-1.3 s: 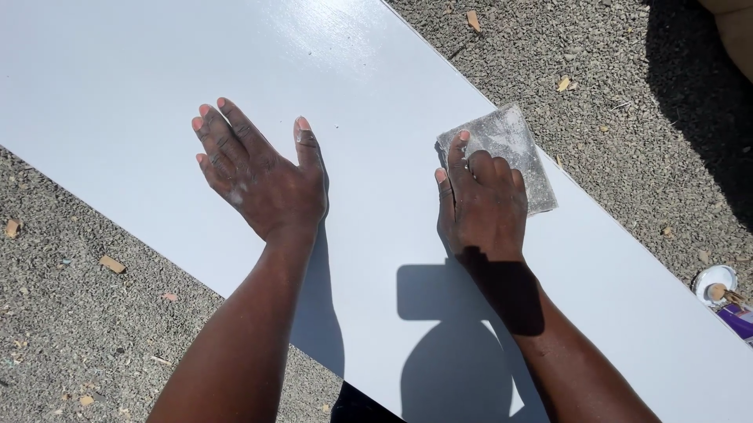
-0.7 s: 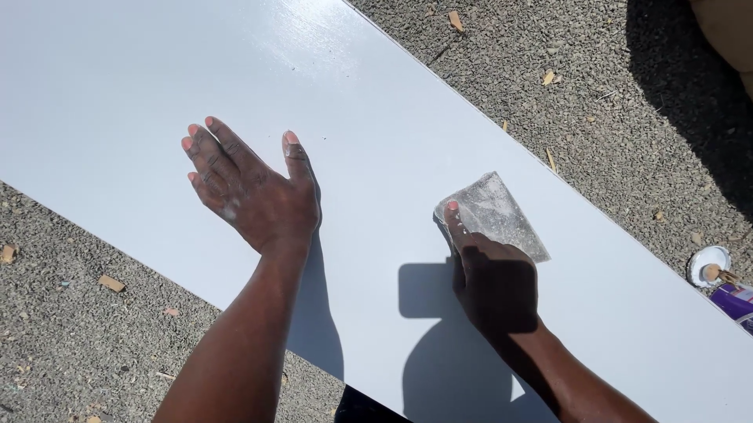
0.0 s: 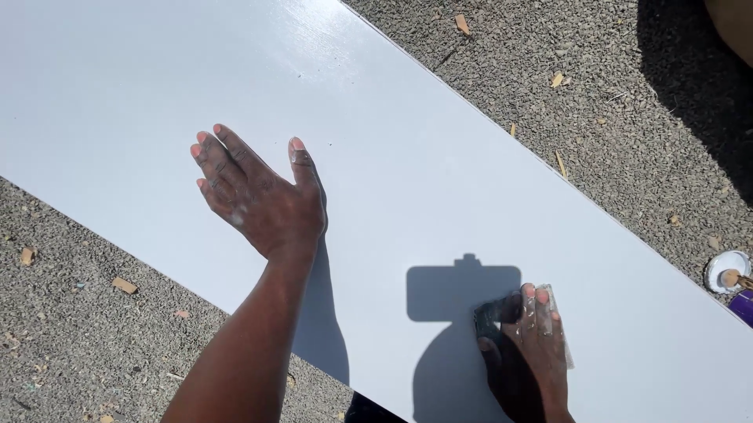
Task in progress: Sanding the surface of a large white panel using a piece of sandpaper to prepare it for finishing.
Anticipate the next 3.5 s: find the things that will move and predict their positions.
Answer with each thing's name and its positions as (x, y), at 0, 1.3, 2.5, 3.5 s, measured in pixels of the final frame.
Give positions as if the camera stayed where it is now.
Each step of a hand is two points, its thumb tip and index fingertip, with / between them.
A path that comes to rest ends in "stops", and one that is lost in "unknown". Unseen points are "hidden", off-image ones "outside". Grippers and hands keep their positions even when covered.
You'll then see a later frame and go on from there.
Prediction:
folded gray sandpaper: (521, 330) (573, 243) (472, 262) (104, 199)
left hand: (290, 142)/(214, 130) (284, 143)/(213, 125) (291, 249)/(283, 197) outside
right hand: (484, 330)/(512, 282) (524, 233)/(587, 210) (457, 266)/(515, 248) (96, 207)/(103, 153)

